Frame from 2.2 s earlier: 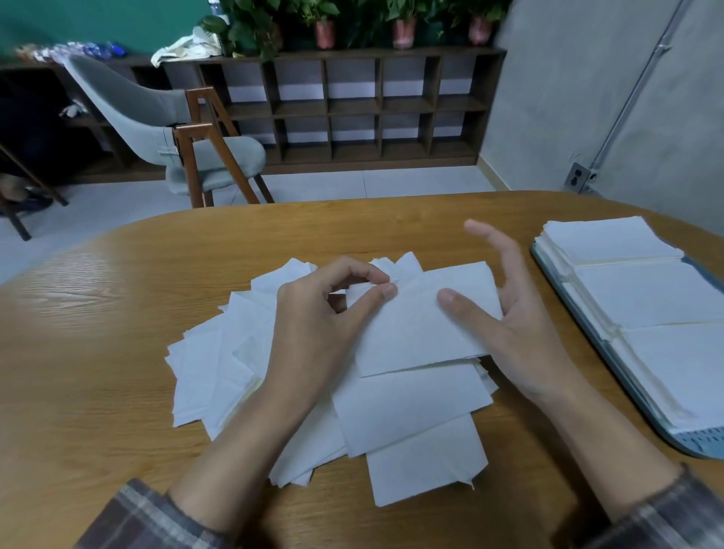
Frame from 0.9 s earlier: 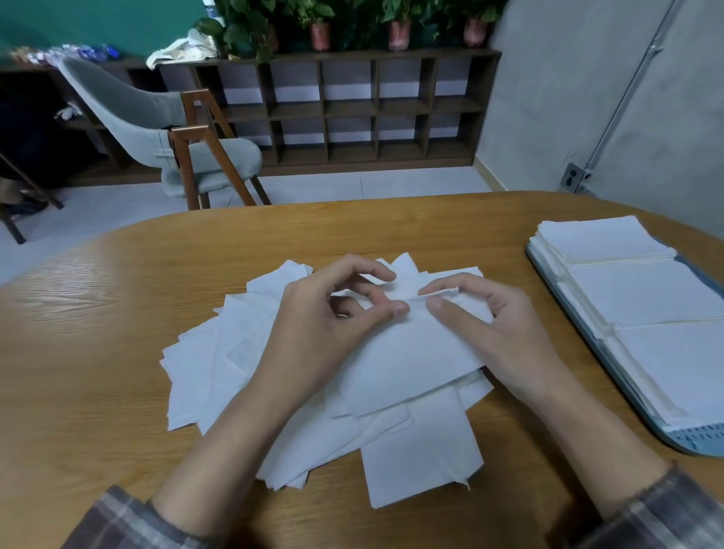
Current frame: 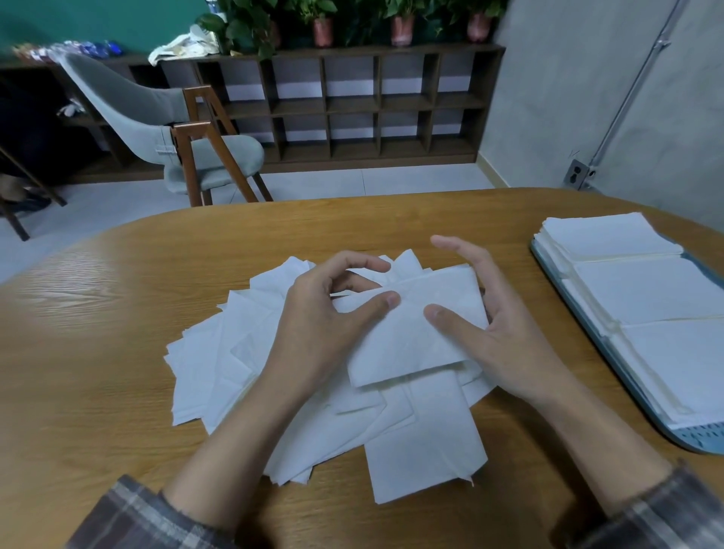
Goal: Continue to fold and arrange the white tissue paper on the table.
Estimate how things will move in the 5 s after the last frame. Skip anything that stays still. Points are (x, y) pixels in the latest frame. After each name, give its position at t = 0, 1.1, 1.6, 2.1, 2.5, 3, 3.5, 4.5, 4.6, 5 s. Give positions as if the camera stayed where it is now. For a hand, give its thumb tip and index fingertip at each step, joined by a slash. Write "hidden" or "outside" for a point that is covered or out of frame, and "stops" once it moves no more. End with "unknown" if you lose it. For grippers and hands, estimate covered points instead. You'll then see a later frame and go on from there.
stack of folded white tissues: (416, 321) (445, 290) (444, 286) (458, 264) (413, 254) (427, 300) (429, 300) (430, 296) (426, 296) (433, 292)
white tissue sheet: (414, 326) (441, 290) (440, 286) hidden hidden hidden hidden hidden hidden hidden
white tissue sheet: (425, 439) (430, 442) (449, 394) (413, 288) (452, 277) (426, 282) (428, 294) (430, 293) (426, 294) (433, 291)
left hand: (396, 293)/(387, 270) (445, 449)/(461, 408) (432, 342)/(432, 340) (385, 280)/(378, 284) (423, 324)/(418, 318) (366, 272)/(368, 274) (375, 281)/(369, 286) (399, 285)/(383, 237) (395, 290)/(383, 235) (391, 301)/(388, 243)
right hand: (428, 307)/(438, 240) (464, 289)/(447, 273) (464, 290)/(448, 273) (472, 274)/(439, 268) (472, 267)/(466, 263) (450, 286)/(456, 235) (448, 294)/(466, 218) (450, 289)/(468, 222) (446, 296)/(456, 231) (452, 294)/(439, 270)

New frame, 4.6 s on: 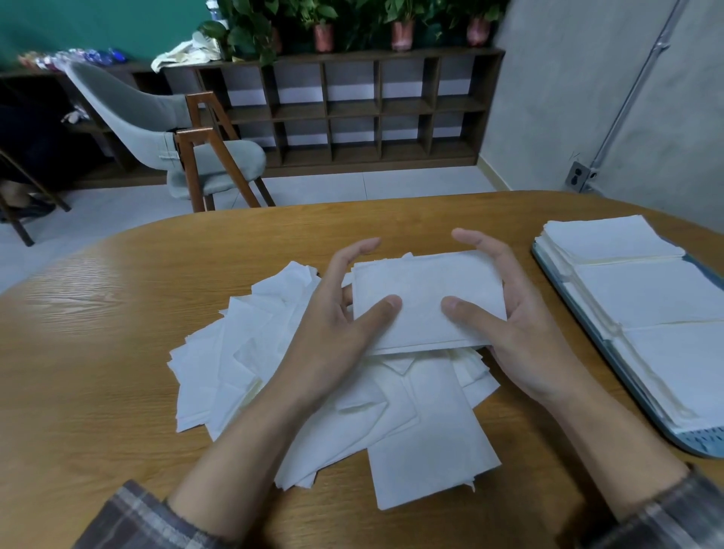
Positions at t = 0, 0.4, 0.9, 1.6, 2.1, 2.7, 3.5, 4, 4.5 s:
stack of folded white tissues: (428, 301) (435, 297) (439, 298) (455, 289) (461, 287) (472, 320) (421, 332) (421, 312) (449, 293)
white tissue sheet: (428, 300) (435, 296) (439, 298) (455, 289) hidden hidden hidden hidden hidden
white tissue sheet: (432, 436) (432, 436) (434, 442) (429, 332) (431, 349) (407, 298) (416, 327) (420, 310) (449, 294)
left hand: (397, 295)/(384, 241) (392, 306)/(389, 249) (446, 404)/(470, 388) (406, 330)/(420, 330) (421, 342)/(433, 366) (388, 287)/(380, 267) (404, 311)/(398, 284) (398, 303)/(386, 249) (433, 386)/(452, 380)
right hand: (448, 300)/(457, 236) (453, 298)/(440, 275) (459, 299)/(445, 276) (468, 286)/(449, 269) (443, 303)/(433, 307) (465, 283)/(453, 283) (432, 310)/(441, 236) (441, 305)/(435, 259) (460, 294)/(452, 268)

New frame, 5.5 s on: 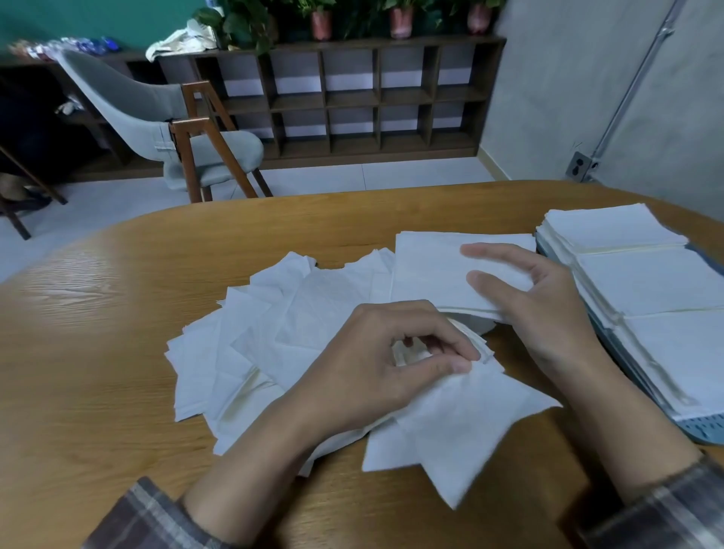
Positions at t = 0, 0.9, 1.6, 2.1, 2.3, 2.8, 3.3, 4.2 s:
stack of folded white tissues: (458, 275) (454, 271) (448, 281) (414, 318) (415, 318) (427, 297) (457, 269) (469, 281)
white tissue sheet: (469, 424) (440, 381) (408, 333) (411, 321) (413, 320) (426, 298) (456, 269) hidden
white tissue sheet: (390, 447) (408, 454) (408, 454) (408, 454) (408, 454) (408, 454) (412, 444) (415, 339)
left hand: (460, 359)/(467, 354) (422, 324)/(424, 326) (398, 285)/(395, 275) (400, 292)/(388, 271) (399, 291)/(390, 272) (393, 277)/(383, 238) (442, 376)/(429, 343) (411, 309)/(398, 274)
right hand: (473, 272)/(465, 247) (471, 272)/(462, 252) (445, 286)/(431, 280) (429, 302)/(438, 227) (426, 301)/(438, 224) (453, 282)/(459, 227) (475, 272)/(463, 246) (441, 288)/(442, 291)

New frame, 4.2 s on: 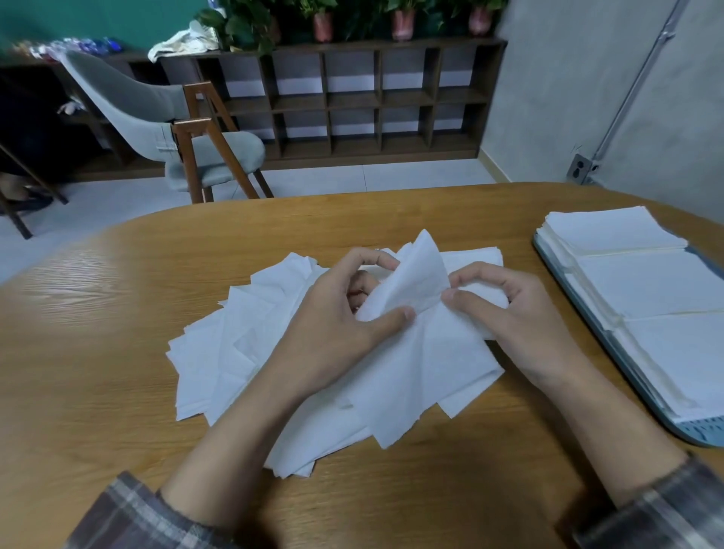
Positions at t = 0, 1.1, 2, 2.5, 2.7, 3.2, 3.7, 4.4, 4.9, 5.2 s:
stack of folded white tissues: (469, 283) (448, 275) (420, 317) (424, 312) (431, 297) (463, 267) (453, 274) (437, 259) (476, 301) (428, 315)
white tissue sheet: (416, 340) (426, 336) (416, 320) (424, 313) (432, 296) (464, 267) (454, 274) hidden hidden hidden
white tissue sheet: hidden hidden (454, 365) (454, 365) (454, 365) (454, 365) (461, 351) (433, 344) (419, 289) (419, 299)
left hand: (412, 310)/(399, 275) (407, 314)/(408, 293) (389, 285)/(387, 272) (393, 274)/(384, 252) (394, 276)/(387, 246) (454, 387)/(447, 364) (440, 342)/(440, 350) (399, 271)/(409, 296) (402, 289)/(371, 235) (399, 286)/(377, 237)
right hand: (441, 290)/(443, 293) (479, 258)/(452, 276) (432, 307)/(449, 218) (445, 292)/(463, 209) (456, 279)/(477, 204) (483, 270)/(471, 246) (472, 278)/(459, 252) (465, 280)/(434, 276) (468, 266)/(456, 268) (447, 292)/(437, 249)

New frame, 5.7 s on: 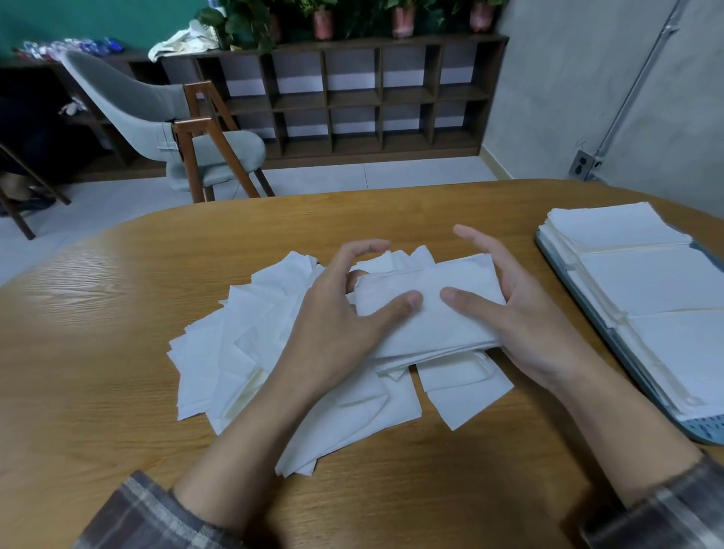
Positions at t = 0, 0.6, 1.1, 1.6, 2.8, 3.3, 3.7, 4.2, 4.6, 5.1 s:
stack of folded white tissues: (430, 314) (440, 302) (427, 298) (445, 286) (456, 273) (479, 275) (465, 268) (439, 318) (424, 318) (423, 318)
white tissue sheet: (428, 306) (438, 300) (425, 296) (445, 285) (457, 274) hidden hidden hidden hidden hidden
white tissue sheet: (455, 370) (455, 370) (455, 370) (455, 370) (467, 350) (427, 325) (427, 346) (408, 297) (419, 312) (421, 315)
left hand: (417, 296)/(392, 243) (428, 332)/(399, 267) (389, 281)/(384, 257) (455, 392)/(446, 363) (432, 326)/(442, 333) (383, 259)/(398, 272) (412, 276)/(409, 255) (387, 278)/(367, 268) (397, 292)/(387, 290) (402, 295)/(396, 289)
right hand: (445, 290)/(457, 223) (458, 269)/(474, 207) (452, 284)/(440, 240) (460, 287)/(448, 263) (473, 277)/(464, 252) (469, 263)/(450, 257) (448, 290)/(431, 283) (452, 285)/(437, 269) (445, 299)/(438, 236) (438, 297)/(450, 221)

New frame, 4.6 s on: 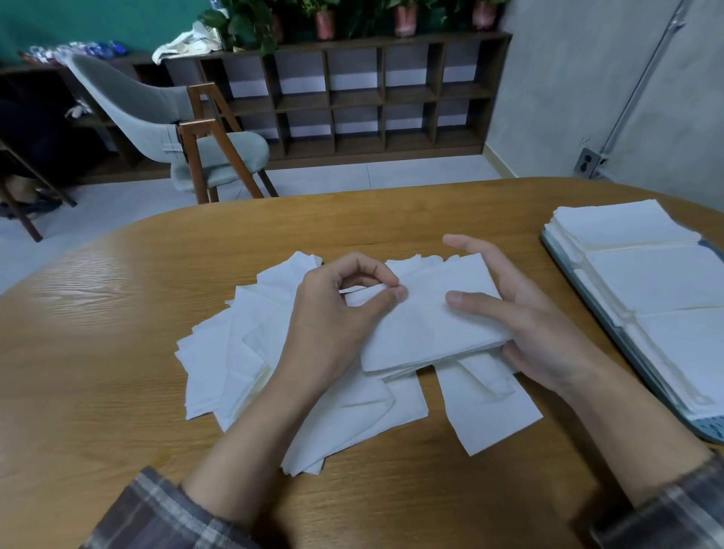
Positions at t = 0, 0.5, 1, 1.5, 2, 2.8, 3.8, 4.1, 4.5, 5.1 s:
stack of folded white tissues: (430, 317) (429, 318) (436, 298) (459, 272) (454, 276) (454, 278) (436, 317) (423, 315) (429, 310) (430, 294)
white tissue sheet: (428, 311) (429, 315) (436, 296) (459, 273) (456, 277) (455, 279) hidden hidden hidden hidden
white tissue sheet: (484, 375) (484, 375) (484, 375) (484, 375) (481, 367) (443, 357) (415, 306) (419, 313) (430, 309) (430, 295)
white tissue sheet: (492, 417) (492, 417) (492, 417) (492, 417) (496, 423) (466, 469) (449, 471) stops
left hand: (403, 291)/(393, 290) (408, 295)/(402, 288) (412, 280)/(392, 239) (443, 339)/(451, 324) (451, 335)/(461, 330) (411, 303)/(421, 305) (398, 275)/(381, 240) (408, 281)/(389, 247) (404, 291)/(397, 262) (406, 287)/(392, 235)
right hand: (451, 299)/(444, 236) (444, 296)/(456, 220) (459, 280)/(479, 206) (474, 277)/(467, 247) (475, 275)/(463, 251) (469, 282)/(456, 259) (450, 285)/(436, 254) (441, 294)/(456, 213) (450, 284)/(466, 210) (455, 293)/(433, 261)

